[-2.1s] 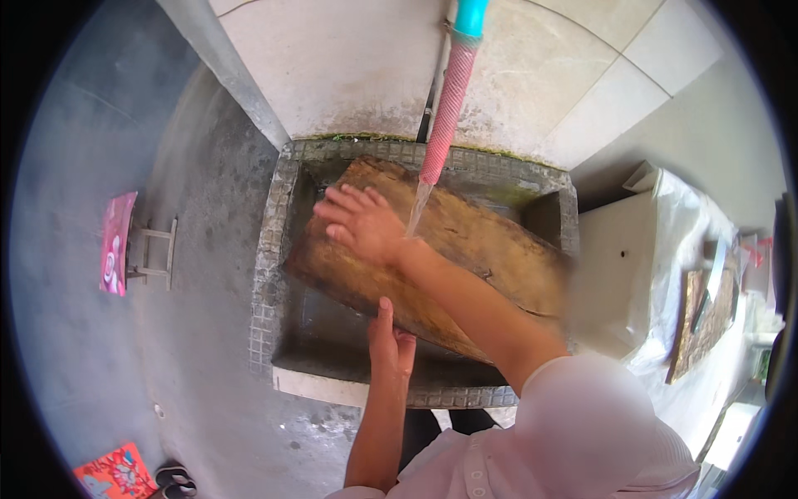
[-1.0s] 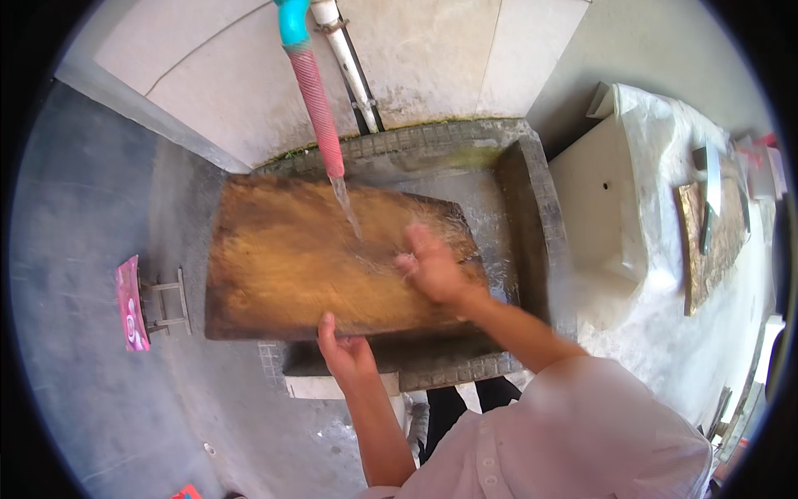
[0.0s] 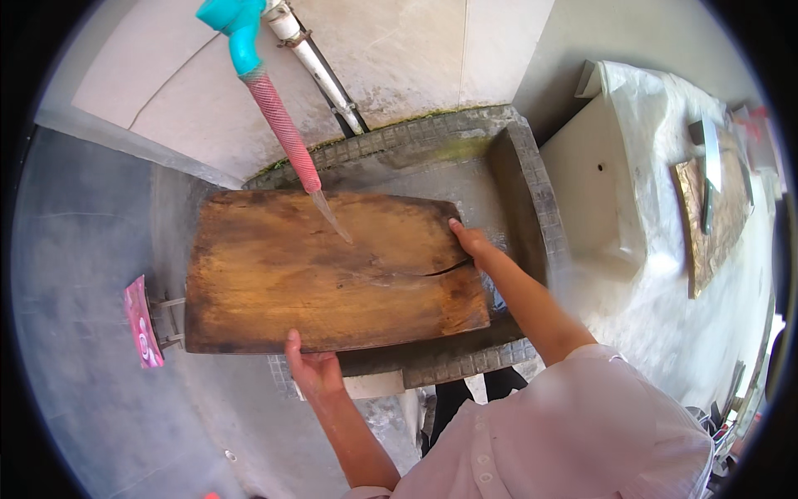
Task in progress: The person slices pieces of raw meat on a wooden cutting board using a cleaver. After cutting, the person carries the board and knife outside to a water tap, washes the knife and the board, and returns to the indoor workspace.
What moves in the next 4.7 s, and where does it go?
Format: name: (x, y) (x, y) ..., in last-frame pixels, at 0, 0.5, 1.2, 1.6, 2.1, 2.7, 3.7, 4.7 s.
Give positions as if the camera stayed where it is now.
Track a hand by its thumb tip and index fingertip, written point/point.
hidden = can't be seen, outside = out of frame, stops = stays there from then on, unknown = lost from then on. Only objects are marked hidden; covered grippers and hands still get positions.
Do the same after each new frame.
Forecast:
brown wooden cutting board: (334, 272) (273, 283) (370, 226) (409, 209) (474, 224) (431, 251) (382, 274) (291, 307)
left hand: (290, 332)/(290, 318) (239, 364)/(238, 344) (304, 302)/(323, 277) (354, 279)/(375, 258) (441, 285)/(439, 276) (430, 301)/(411, 295) (396, 317)/(382, 313) (259, 364)/(255, 354)
right hand: (450, 220)/(453, 235) (381, 260)/(405, 229) (497, 152)/(491, 176) (551, 131)/(540, 149) (602, 133)/(598, 146) (340, 364)/(319, 352) (379, 242)/(368, 216) (329, 73)/(322, 39)

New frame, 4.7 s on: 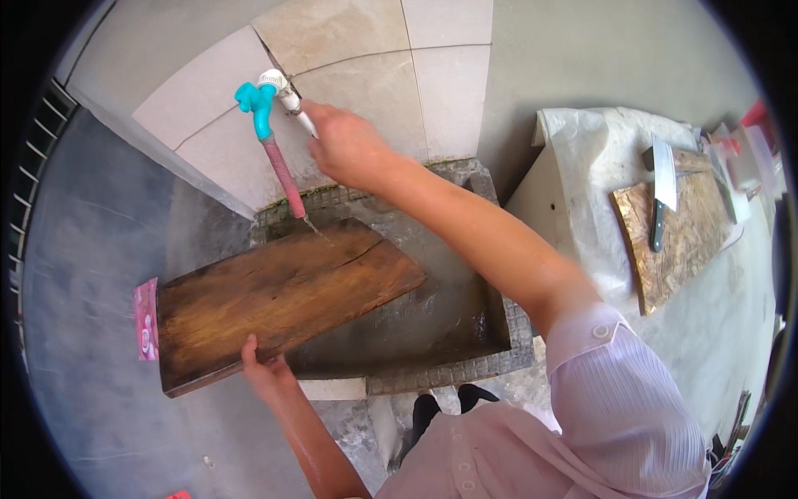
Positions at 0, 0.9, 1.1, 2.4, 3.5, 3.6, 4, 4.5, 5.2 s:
brown wooden cutting board: (281, 299) (226, 361) (222, 363) (675, 442) (633, 465) (651, 453) (684, 427) (698, 430) (747, 346)
cleaver with black handle: (663, 185) (663, 185) (663, 185) (663, 185) (752, 265) (748, 291) (746, 299) (757, 291) (758, 258)
left hand: (250, 335)/(248, 332) (167, 396)/(166, 382) (144, 395)/(146, 376) (697, 405)/(688, 394) (747, 286)/(748, 281) (745, 301)/(746, 298) (745, 300)/(747, 297) (755, 291)/(757, 288) (759, 260)/(759, 257)
right hand: (316, 141)/(314, 117) (346, 337)/(351, 343) (358, 329)/(363, 337) outside (634, 482)/(627, 481) (648, 474)/(641, 473) (681, 448)/(676, 447) (703, 419)/(699, 419) (749, 361)/(746, 362)

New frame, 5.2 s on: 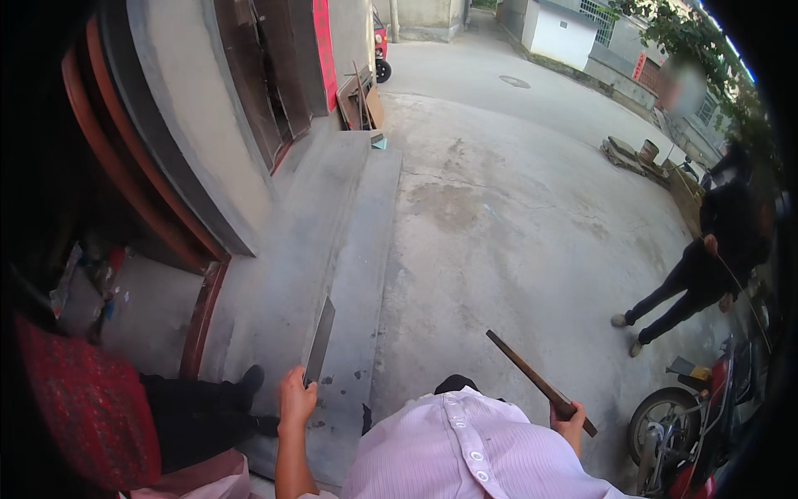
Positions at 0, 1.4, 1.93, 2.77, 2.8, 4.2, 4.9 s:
brown wooden cutting board: (539, 382) (357, 109) (308, 81) (309, 70) (309, 67) (235, 69) (229, 40)
cleaver with black handle: (319, 343) (278, 81) (252, 73) (220, 66) (219, 64) (188, 74) (221, 49)
left hand: (312, 386)/(304, 377) (277, 102)/(272, 99) (262, 63)/(259, 63) (218, 76)/(215, 82) (218, 75)/(215, 81) (190, 76)/(190, 78) (224, 53)/(225, 62)
right hand: (576, 402)/(571, 398) (377, 101)/(379, 106) (328, 70)/(328, 75) (313, 65)/(309, 68) (311, 64)/(307, 67) (239, 59)/(240, 62) (228, 32)/(232, 35)

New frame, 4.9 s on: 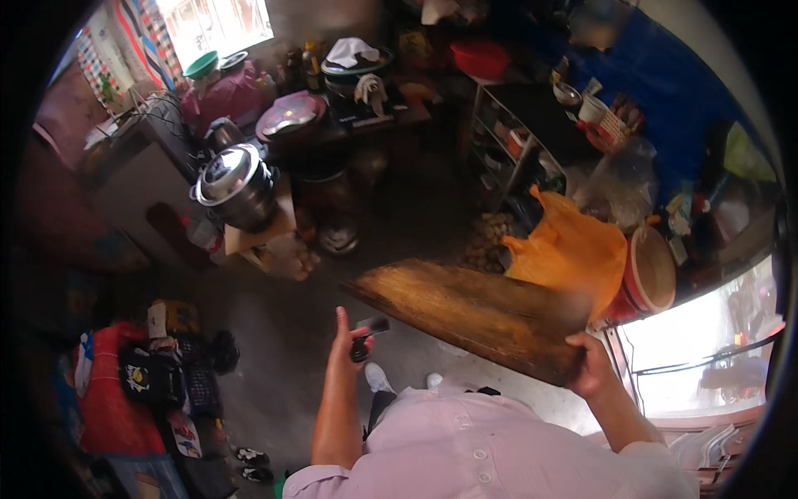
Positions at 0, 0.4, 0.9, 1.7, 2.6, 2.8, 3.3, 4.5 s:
brown wooden cutting board: (474, 318) (458, 284) (464, 135) (487, 28) (535, 120) (533, 133) (534, 154) (539, 134)
cleaver with black handle: (368, 331) (383, 298) hidden hidden (467, 124) (469, 136) (461, 129) (522, 128)
left hand: (338, 309)/(366, 332) (378, 254)/(384, 259) (481, 103)/(470, 89) (517, 27)/(500, 7) (493, 98)/(484, 105) (492, 109)/(485, 117) (467, 119)/(463, 121) (480, 114)/(475, 113)
right hand: (570, 341)/(555, 328) (563, 344)/(543, 332) (489, 260)/(472, 258) (460, 129)/(442, 122) (585, 175)/(577, 191) (582, 190)/(575, 204) (588, 194)/(582, 207) (556, 182)/(576, 186)

